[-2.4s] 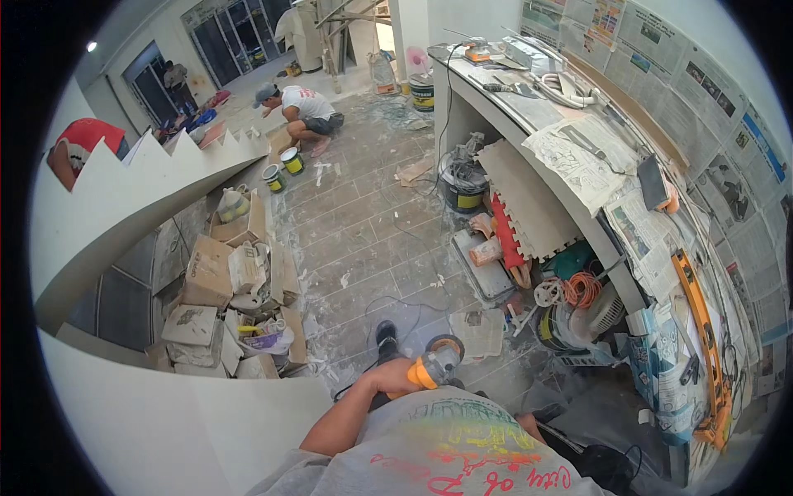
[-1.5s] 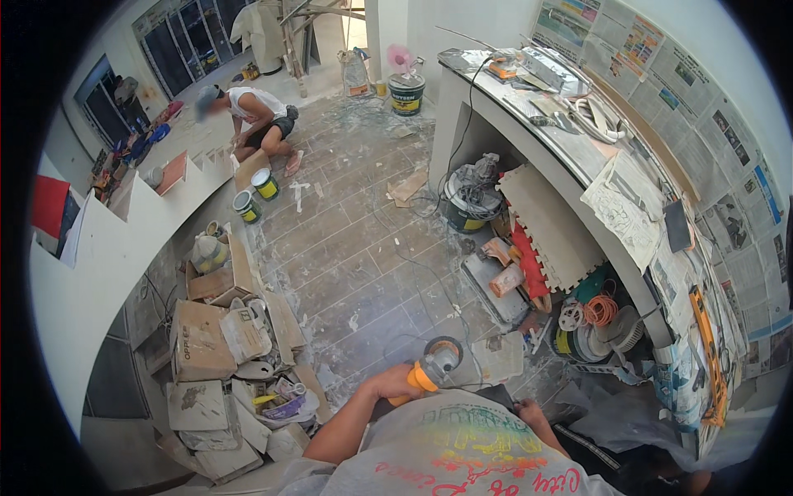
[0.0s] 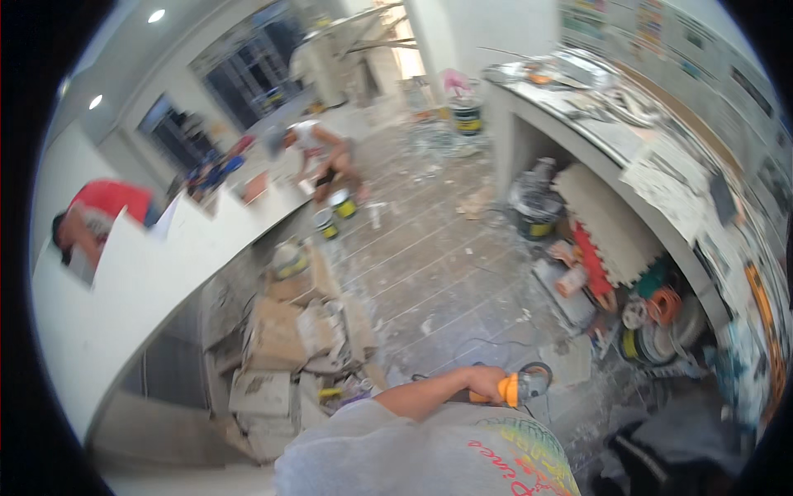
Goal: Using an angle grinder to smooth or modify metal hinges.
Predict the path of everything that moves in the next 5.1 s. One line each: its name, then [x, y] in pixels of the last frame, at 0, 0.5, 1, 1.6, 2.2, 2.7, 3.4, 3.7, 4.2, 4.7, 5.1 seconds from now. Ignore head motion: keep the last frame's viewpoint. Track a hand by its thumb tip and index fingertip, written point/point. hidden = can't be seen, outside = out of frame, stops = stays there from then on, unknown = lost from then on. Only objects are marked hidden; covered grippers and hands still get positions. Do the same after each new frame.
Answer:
orange and black angle grinder: [508, 389] [483, 377] [404, 245] [389, 191] [507, 228] [619, 278] [643, 276] [680, 306] [704, 324] hidden hidden
left hand: [497, 403]/[503, 392] [471, 396]/[482, 386] [402, 256]/[419, 247] [373, 201]/[396, 192] [494, 229]/[519, 231] [614, 281]/[624, 283] [646, 278]/[648, 279] [690, 302]/[686, 303] [712, 319]/[706, 320] [714, 334]/[707, 336] [708, 341]/[701, 344]
right hand: [552, 454]/[552, 459] [552, 470]/[553, 475] [564, 342]/[565, 344] [439, 184]/[446, 188] [548, 244]/[544, 253] [748, 361]/[753, 357] [702, 364]/[702, 369] [743, 396]/[745, 398] [753, 387]/[756, 387] stops

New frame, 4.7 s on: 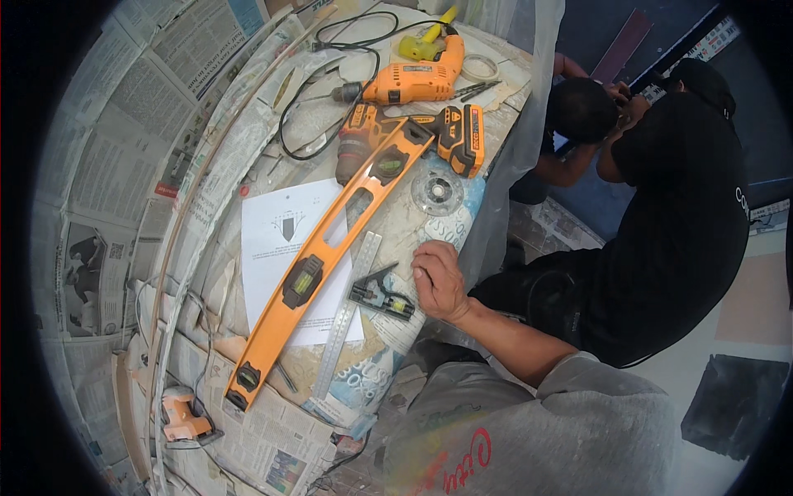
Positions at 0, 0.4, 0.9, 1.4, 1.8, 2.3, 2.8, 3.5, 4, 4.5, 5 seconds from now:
shiny metal hinge: hidden hidden hidden hidden [584, 234] [554, 226] [506, 213] outside outside outside outside
left hand: [364, 424]/[362, 406] [370, 408]/[369, 393] [381, 410]/[380, 399] [393, 417]/[394, 412] [388, 441]/[389, 437] unknown
right hand: [419, 270]/[417, 264] [415, 274]/[415, 265] [421, 274]/[421, 266] [516, 247]/[509, 249] [560, 231]/[573, 243] [542, 219]/[540, 222] [485, 260]/[483, 246] outside outside outside outside

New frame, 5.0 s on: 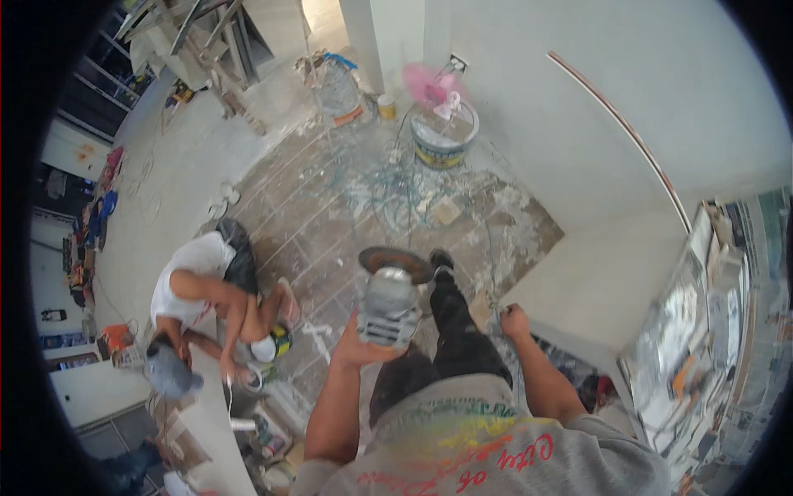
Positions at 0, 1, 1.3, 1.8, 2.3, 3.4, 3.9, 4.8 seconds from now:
orange and black angle grinder: [389, 325] [362, 209] [355, 212] [341, 219] [333, 231] [335, 229] stops
shiny metal hinge: [496, 315] [446, 233] stops
left hand: [405, 353]/[409, 308] [361, 214]/[371, 199] [353, 217]/[362, 199] [336, 227]/[345, 210] [332, 236]/[334, 227] [333, 233]/[335, 226] [333, 233]/[335, 223] [335, 226]/[337, 224]
right hand: [502, 312]/[508, 309] [382, 186]/[375, 191] [366, 187]/[363, 188] [399, 147]/[404, 145] stops

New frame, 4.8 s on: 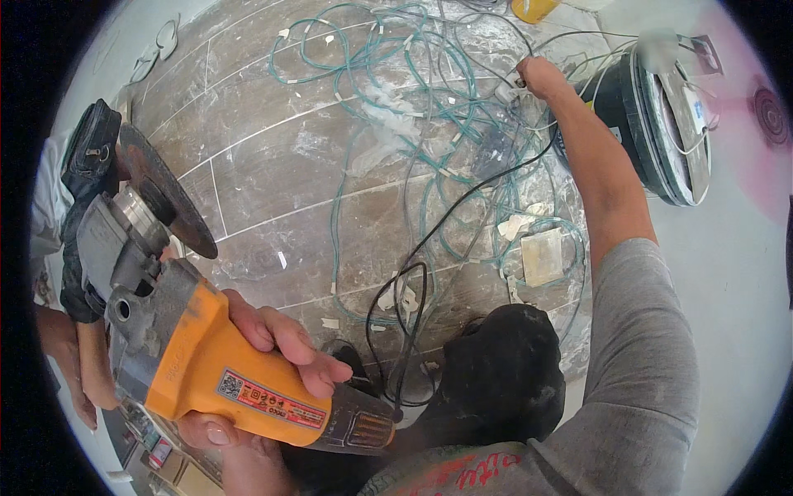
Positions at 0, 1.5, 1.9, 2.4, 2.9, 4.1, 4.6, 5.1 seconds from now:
orange and black angle grinder: [242, 372] [574, 461] [526, 486] [552, 458] [549, 463] hidden hidden [546, 442]
left hand: [223, 425]/[248, 328] [585, 475]/[586, 466] [543, 487]/[540, 476] [574, 464]/[567, 453] [566, 457]/[561, 449] unknown
right hand: [528, 79]/[526, 76] [547, 493]/[561, 474] outside/[513, 492] outside [502, 495]/[525, 487] [485, 488]/[492, 481] outside/[524, 485] [519, 452]/[545, 442]

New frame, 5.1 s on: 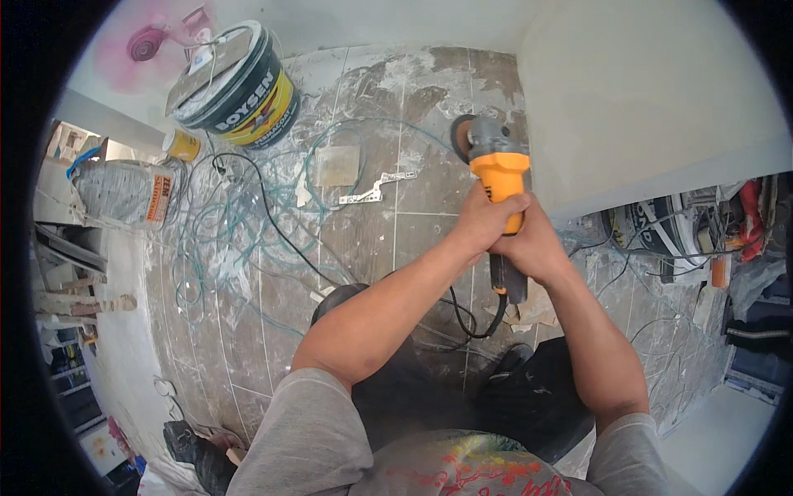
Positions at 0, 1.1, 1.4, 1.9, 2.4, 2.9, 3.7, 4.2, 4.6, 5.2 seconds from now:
orange and black angle grinder: [503, 192] [553, 230] [552, 237] [570, 226] [565, 230] [563, 230] [550, 218] [545, 204] [554, 224] [546, 219]
shiny metal hinge: [375, 190] [389, 178] [399, 203] [432, 142] [433, 200] [446, 220] [438, 164] [424, 153] [425, 161] [428, 164]
left hand: [523, 197]/[513, 182] [379, 185]/[377, 175] [393, 201]/[392, 190] [399, 132]/[402, 131] [419, 178]/[421, 175] [446, 225]/[444, 233] [440, 192]/[435, 181] [439, 192]/[437, 183] [431, 199]/[435, 190] [431, 206]/[433, 181]
right hand: [487, 238]/[504, 193] [532, 260]/[547, 221] [531, 270]/[543, 237] [549, 246]/[560, 221] [550, 245]/[560, 225] [548, 249]/[560, 225] [539, 245]/[543, 222] [544, 202]/[534, 194] [540, 226]/[540, 211] [527, 227]/[533, 209]

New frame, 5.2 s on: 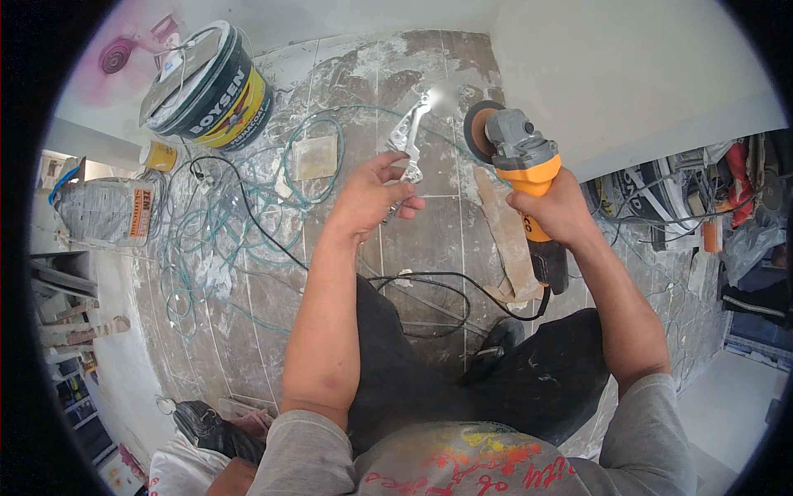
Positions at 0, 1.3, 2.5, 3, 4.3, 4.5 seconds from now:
orange and black angle grinder: [533, 188] [554, 184] [545, 190] [534, 200] [528, 189] [516, 192]
shiny metal hinge: [406, 143] [412, 198] [412, 153] [419, 157] [423, 129] [425, 154]
left hand: [414, 185]/[413, 161] [412, 201]/[406, 187] [385, 121]/[394, 127] [354, 107]/[375, 121] [398, 137]/[404, 136] [417, 155]/[420, 151]
right hand: [514, 197]/[519, 180] [538, 183]/[540, 171] [532, 198]/[534, 185] [523, 214]/[524, 197] [524, 168]/[513, 171] [508, 173]/[500, 175]

